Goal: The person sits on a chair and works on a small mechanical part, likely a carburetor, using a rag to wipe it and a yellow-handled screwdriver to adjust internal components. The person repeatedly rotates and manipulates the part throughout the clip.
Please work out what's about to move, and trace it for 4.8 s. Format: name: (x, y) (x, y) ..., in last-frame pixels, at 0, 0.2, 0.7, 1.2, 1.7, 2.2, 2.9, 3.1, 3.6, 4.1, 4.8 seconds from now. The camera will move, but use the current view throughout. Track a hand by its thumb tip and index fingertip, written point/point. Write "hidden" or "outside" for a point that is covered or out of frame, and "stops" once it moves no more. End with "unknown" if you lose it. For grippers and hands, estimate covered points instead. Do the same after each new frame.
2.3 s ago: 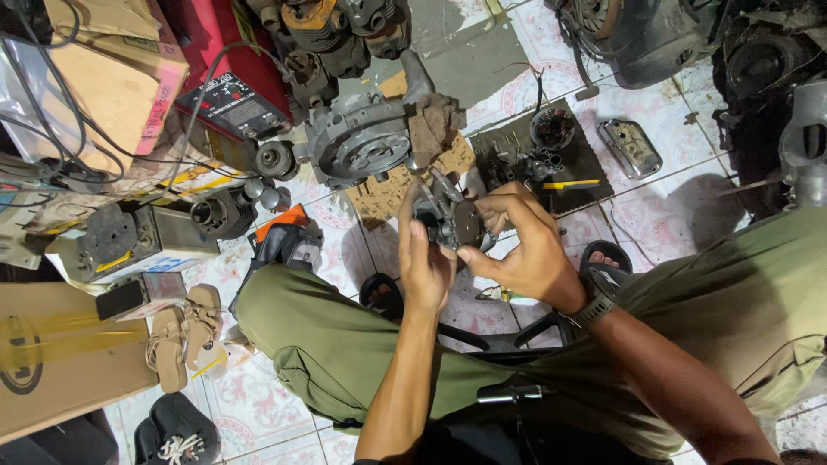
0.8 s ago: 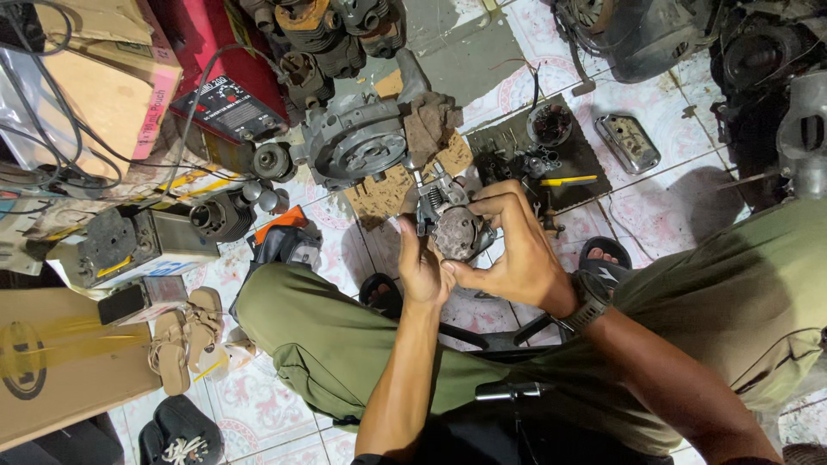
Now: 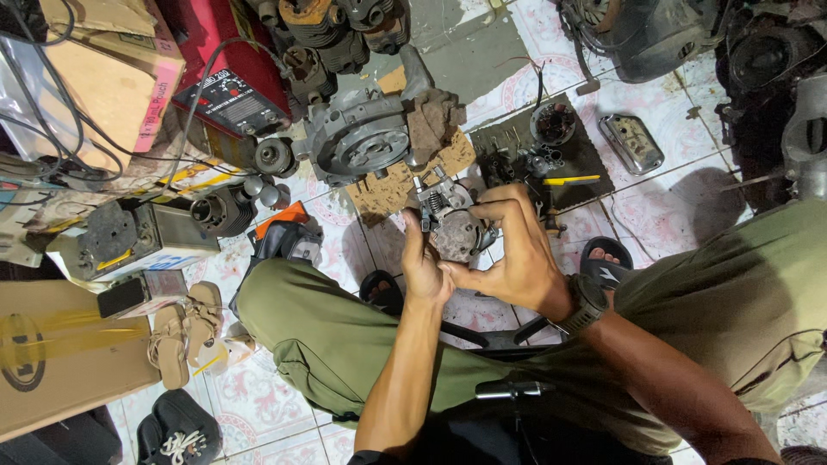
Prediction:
small metal mechanical part with spring: (450, 222) (451, 223) (452, 221) (453, 219) (457, 216) (463, 213) (466, 209) stops
left hand: (406, 209)/(448, 190) (405, 211)/(438, 190) (420, 214)/(427, 192) (418, 217)/(421, 189) (410, 211)/(435, 194) (416, 202)/(443, 186) (427, 201)/(444, 179) (405, 200)/(433, 168) (432, 218)/(432, 169) (436, 217)/(435, 164) (425, 215)/(433, 169)
right hand: (444, 265)/(474, 218) (444, 266)/(474, 216) (447, 262)/(471, 212) (450, 265)/(468, 209) (454, 260)/(472, 204) (456, 255)/(488, 206) (460, 254)/(488, 200) (456, 254)/(479, 195) (463, 252)/(483, 193) (467, 252)/(484, 193) (468, 257)/(483, 197)

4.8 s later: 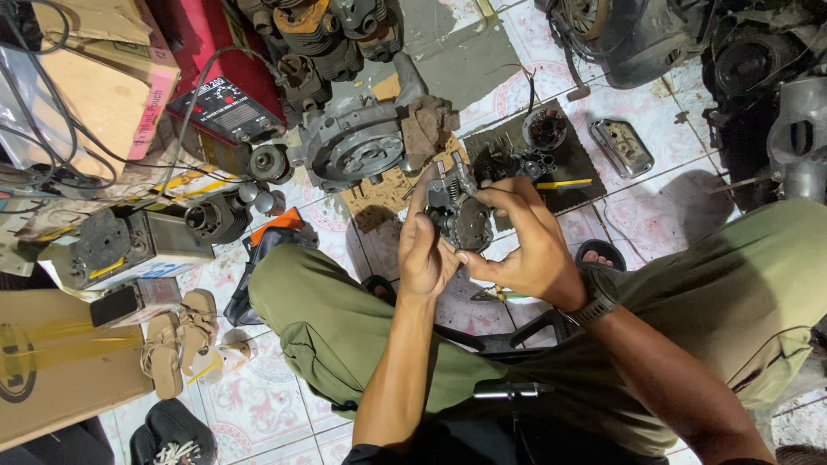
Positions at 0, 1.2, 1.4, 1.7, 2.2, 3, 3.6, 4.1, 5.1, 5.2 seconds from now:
small metal mechanical part with spring: (459, 209) (458, 207) (458, 207) (455, 207) (459, 216) (455, 222) (455, 224) (454, 226) (449, 225) (446, 227)
left hand: (419, 219)/(427, 174) (439, 223)/(424, 174) (449, 222)/(429, 180) (438, 220)/(424, 181) (436, 229)/(435, 191) (439, 225)/(451, 211) (447, 228)/(452, 207) (449, 221)/(452, 198) (397, 251)/(415, 229) (394, 219)/(430, 188)
right hand: (462, 259)/(476, 200) (481, 244)/(478, 192) (475, 234)/(472, 193) (466, 237)/(472, 194) (454, 260)/(476, 194) (445, 258)/(467, 209) (443, 262)/(464, 208) (442, 261)/(469, 212) stops

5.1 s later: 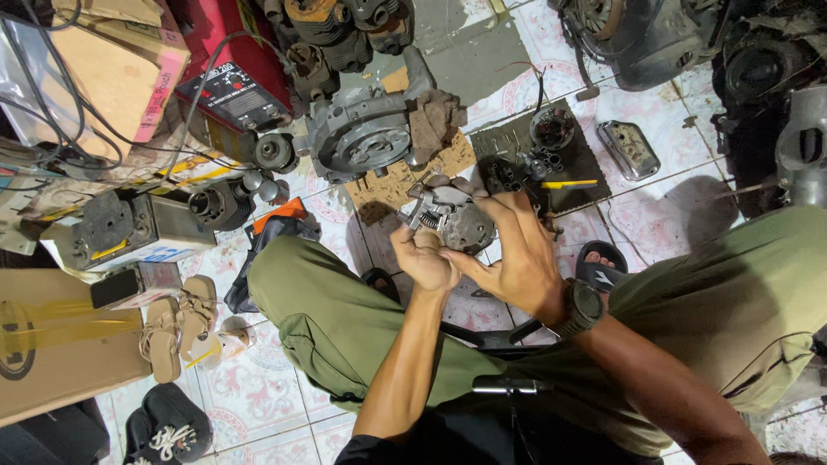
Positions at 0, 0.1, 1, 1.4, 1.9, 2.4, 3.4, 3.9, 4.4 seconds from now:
small metal mechanical part with spring: (456, 218) (454, 219) (446, 220) (447, 218) (448, 220) (448, 220) (451, 222) (450, 222) (465, 203)
left hand: (401, 243)/(420, 222) (402, 210)/(438, 181) (436, 207)/(450, 195) (436, 205)/(452, 195) (435, 208)/(454, 201) (436, 207)/(453, 196) (428, 207)/(455, 194) (435, 199)/(460, 191) (422, 196)/(471, 171)
right hand: (449, 258)/(478, 209) (449, 257)/(475, 207) (449, 261)/(463, 211) (451, 259)/(460, 209) (455, 264)/(458, 209) (450, 257)/(473, 213) (447, 259)/(477, 220) (451, 259)/(476, 215) (464, 246)/(490, 190)

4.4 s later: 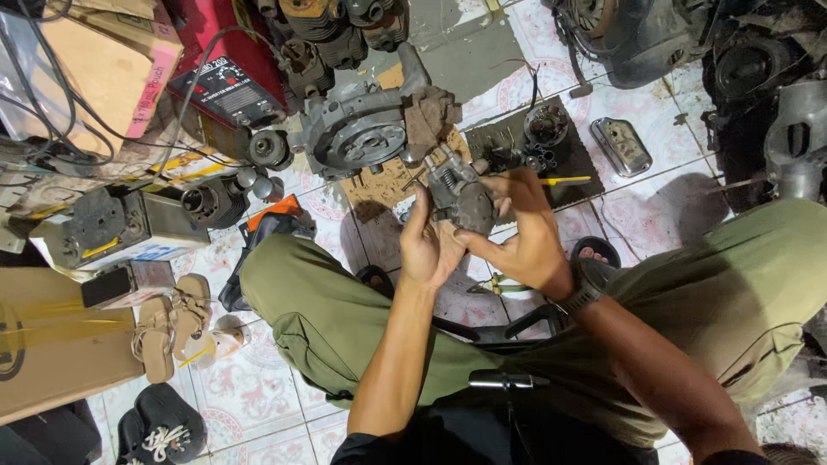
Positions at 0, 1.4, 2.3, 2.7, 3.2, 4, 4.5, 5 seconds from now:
small metal mechanical part with spring: (461, 195) (460, 193) (460, 193) (466, 194) (465, 195) (436, 200) (435, 201) (425, 212)
yellow-handled pliers: hidden (520, 217) (520, 217) (520, 217) (520, 217) (520, 217) (523, 214) (522, 181)
left hand: (419, 188)/(467, 163) (427, 197)/(432, 163) (465, 232)/(429, 154) (491, 251)/(438, 161) (502, 245)/(441, 171) (472, 230)/(393, 177) (473, 225)/(392, 178) (471, 252)/(388, 199)
right hand: (460, 237)/(486, 182) (473, 233)/(486, 178) (490, 222)/(477, 175) (497, 224)/(486, 171) (500, 216)/(486, 171) (507, 219)/(515, 224) (510, 253)/(515, 245) (517, 208)/(521, 207)

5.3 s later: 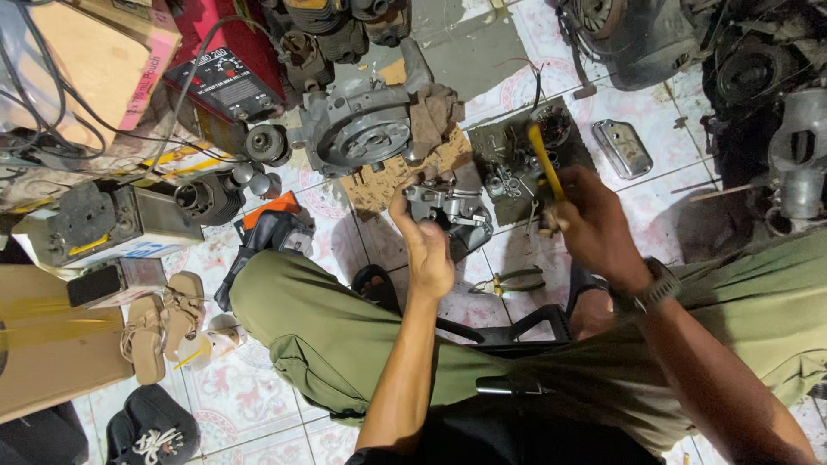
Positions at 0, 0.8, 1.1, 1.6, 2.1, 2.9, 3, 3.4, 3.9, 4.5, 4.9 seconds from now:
small metal mechanical part with spring: (443, 209) (439, 209) (436, 209) (426, 209) (422, 207) (424, 206) (423, 207) (422, 207) (421, 206) (429, 211) (407, 208)
yellow-handled pliers: (549, 172) (497, 243) (482, 248) (480, 238) (492, 219) (493, 218) (480, 221) (477, 221) (517, 215) (520, 194) (529, 176)
left hand: (420, 235)/(411, 195) (431, 228)/(412, 201) (426, 229)/(410, 203) (415, 232)/(396, 206) (414, 228)/(398, 206) (418, 225)/(401, 202) (419, 227)/(403, 204) (411, 227)/(391, 205) (400, 227)/(386, 200) (397, 228)/(397, 194) (369, 230)/(367, 203)
right hand: (560, 211)/(548, 187) (518, 255)/(522, 260) (509, 256)/(502, 260) (508, 253)/(501, 249) (525, 247)/(516, 235) (518, 246)/(516, 236) (504, 248)/(500, 243) (498, 244)/(496, 243) (523, 237)/(524, 219) (513, 212)/(497, 202) (522, 181)/(521, 184)

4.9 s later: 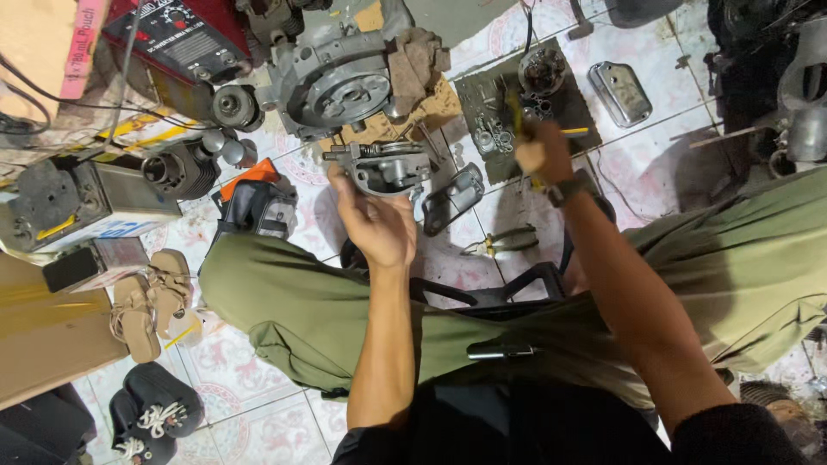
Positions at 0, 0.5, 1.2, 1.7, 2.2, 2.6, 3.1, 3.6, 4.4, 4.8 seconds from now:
small metal mechanical part with spring: (386, 169) (356, 170) (357, 158) (383, 176) (386, 188) (405, 189) (420, 175) (404, 187) (418, 173) (431, 169)
yellow-handled pliers: (519, 127) (520, 174) (489, 182) hidden hidden hidden hidden hidden hidden hidden
brown rag: (415, 70) (415, 70) (412, 61) (425, 168) (427, 183) (465, 172) (460, 180) (467, 174) (453, 181) (453, 204)
left hand: (346, 197)/(342, 167) (315, 185)/(313, 156) (336, 174)/(329, 148) (363, 199)/(364, 160) (359, 221)/(362, 170) (389, 207)/(394, 159) (404, 195)/(406, 150) (368, 211)/(378, 165) (386, 198)/(396, 152) (405, 182)/(416, 144)
right hand: (513, 133)/(511, 136) (515, 192)/(525, 193) (420, 81)/(427, 70) (440, 211)/(421, 193) (447, 244)/(435, 232) (432, 230)/(427, 222) (441, 213)/(461, 212) (460, 211)/(459, 206) (440, 211)/(427, 213) (450, 214)/(443, 217)

